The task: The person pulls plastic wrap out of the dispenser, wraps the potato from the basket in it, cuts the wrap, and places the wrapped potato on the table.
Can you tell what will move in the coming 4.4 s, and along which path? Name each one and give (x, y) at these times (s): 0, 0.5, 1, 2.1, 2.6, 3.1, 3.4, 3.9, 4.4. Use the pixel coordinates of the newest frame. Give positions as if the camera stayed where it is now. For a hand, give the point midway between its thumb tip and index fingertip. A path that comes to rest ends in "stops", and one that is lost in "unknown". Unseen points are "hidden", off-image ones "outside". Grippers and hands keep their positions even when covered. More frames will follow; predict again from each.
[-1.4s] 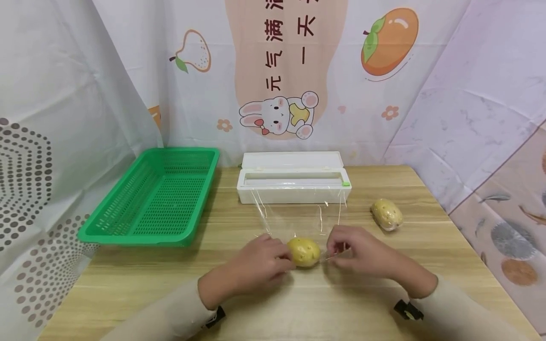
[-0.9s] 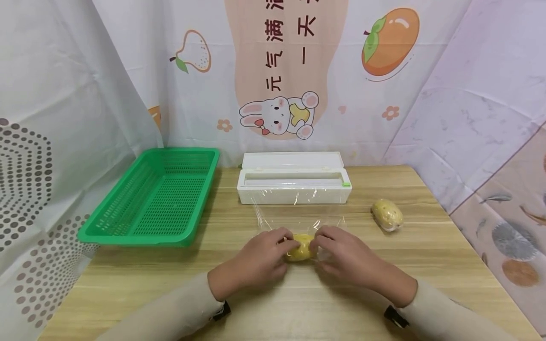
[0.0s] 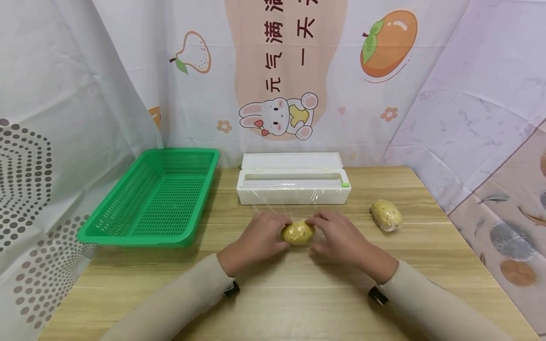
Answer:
yellow potato: (298, 233) (296, 229) (295, 225) (297, 214) (298, 214) (304, 217) stops
clear plastic wrap sheet: (295, 210) (294, 208) (294, 206) (296, 206) (297, 206) (303, 210) (324, 215) stops
left hand: (288, 239) (288, 231) (286, 224) (286, 215) (285, 214) (282, 211) (294, 199) (319, 191) (338, 188)
right hand: (307, 238) (303, 235) (300, 232) (304, 216) (305, 214) (327, 199) (346, 179) (339, 182) (340, 184)

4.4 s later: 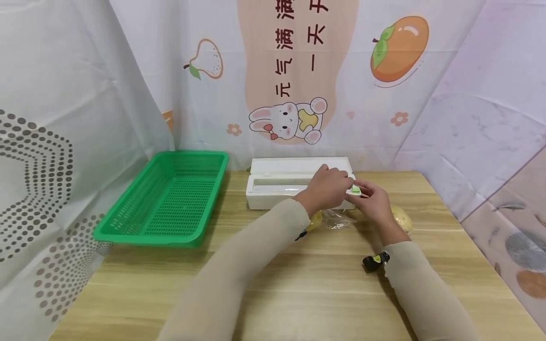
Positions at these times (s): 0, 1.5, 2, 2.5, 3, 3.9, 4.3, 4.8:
small green slide cutter: (355, 189) hidden hidden hidden (346, 190) (325, 188) (314, 188) (308, 188)
left hand: (346, 192) (352, 191) (348, 192) (347, 194) (340, 192) (319, 191) (311, 189) (305, 189)

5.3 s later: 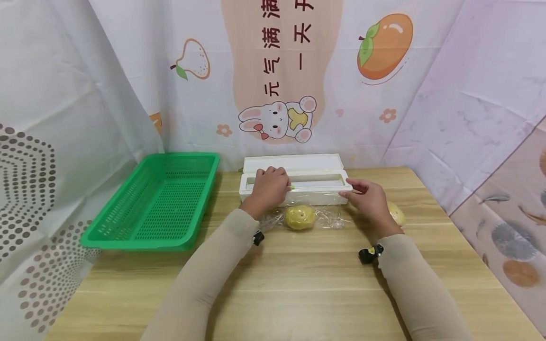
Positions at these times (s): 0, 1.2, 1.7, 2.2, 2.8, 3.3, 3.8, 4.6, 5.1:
small green slide cutter: (291, 188) (252, 188) (246, 188) stops
left hand: (288, 188) (247, 187) (242, 188) (245, 186) (254, 192) (254, 194) (252, 204) (252, 222) (251, 225)
right hand: (343, 187) (343, 187) (344, 187) (344, 187) (342, 189) (344, 196) (344, 207) (345, 220) (338, 223)

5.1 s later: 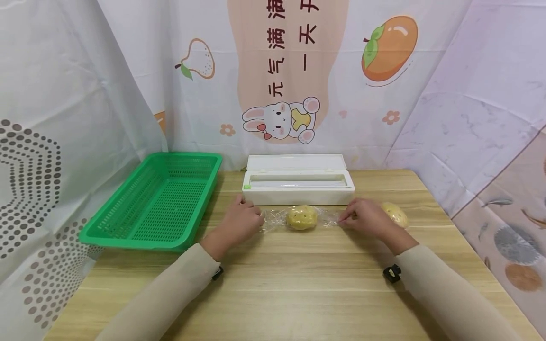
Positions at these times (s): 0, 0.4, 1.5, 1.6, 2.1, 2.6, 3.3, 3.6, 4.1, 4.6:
yellow potato: (302, 218) (302, 218) (302, 217) (301, 217) (300, 221) (299, 229) (297, 233) stops
clear plastic wrap sheet: (303, 218) (302, 217) (302, 217) (301, 217) (302, 222) (301, 230) (300, 234) (302, 236) (303, 235) (299, 243)
left hand: (253, 225) (257, 231) (283, 221) (282, 221) (278, 222) (275, 234) (273, 231) (275, 228) (280, 248) (286, 239)
right hand: (340, 224) (338, 225) (318, 219) (318, 220) (318, 223) (314, 228) (315, 237) (315, 231) (308, 224) (303, 233)

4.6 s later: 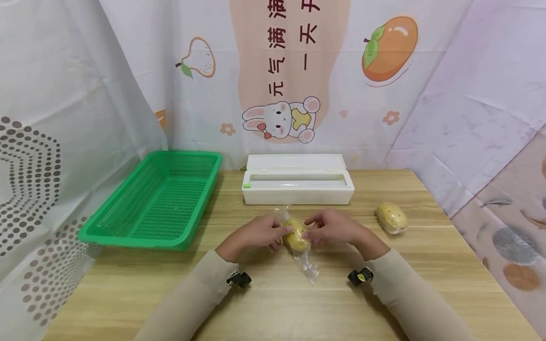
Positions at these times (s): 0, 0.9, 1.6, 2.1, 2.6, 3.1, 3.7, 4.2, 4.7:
left hand: (286, 238) (292, 239) (297, 237) (297, 228) (298, 230) (298, 232) (295, 233) stops
right hand: (302, 232) (301, 224) (299, 220) (298, 223) (298, 222) (299, 226) stops

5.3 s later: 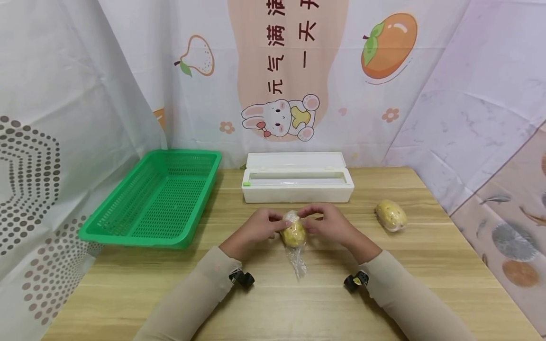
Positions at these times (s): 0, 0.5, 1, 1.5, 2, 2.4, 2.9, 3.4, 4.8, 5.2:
clear plastic wrap sheet: (294, 242) (292, 237) (292, 237) (290, 231) (291, 228) (292, 230) (295, 232) (295, 232) (299, 236) (299, 235)
left hand: (289, 224) (284, 221) (285, 220) (284, 221) (285, 222) (288, 219) (292, 226) (294, 224) (296, 235) (293, 232)
right hand: (299, 222) (293, 249) (293, 256) (292, 245) (295, 240) (294, 234) (294, 229) (290, 227) (293, 227) (297, 225)

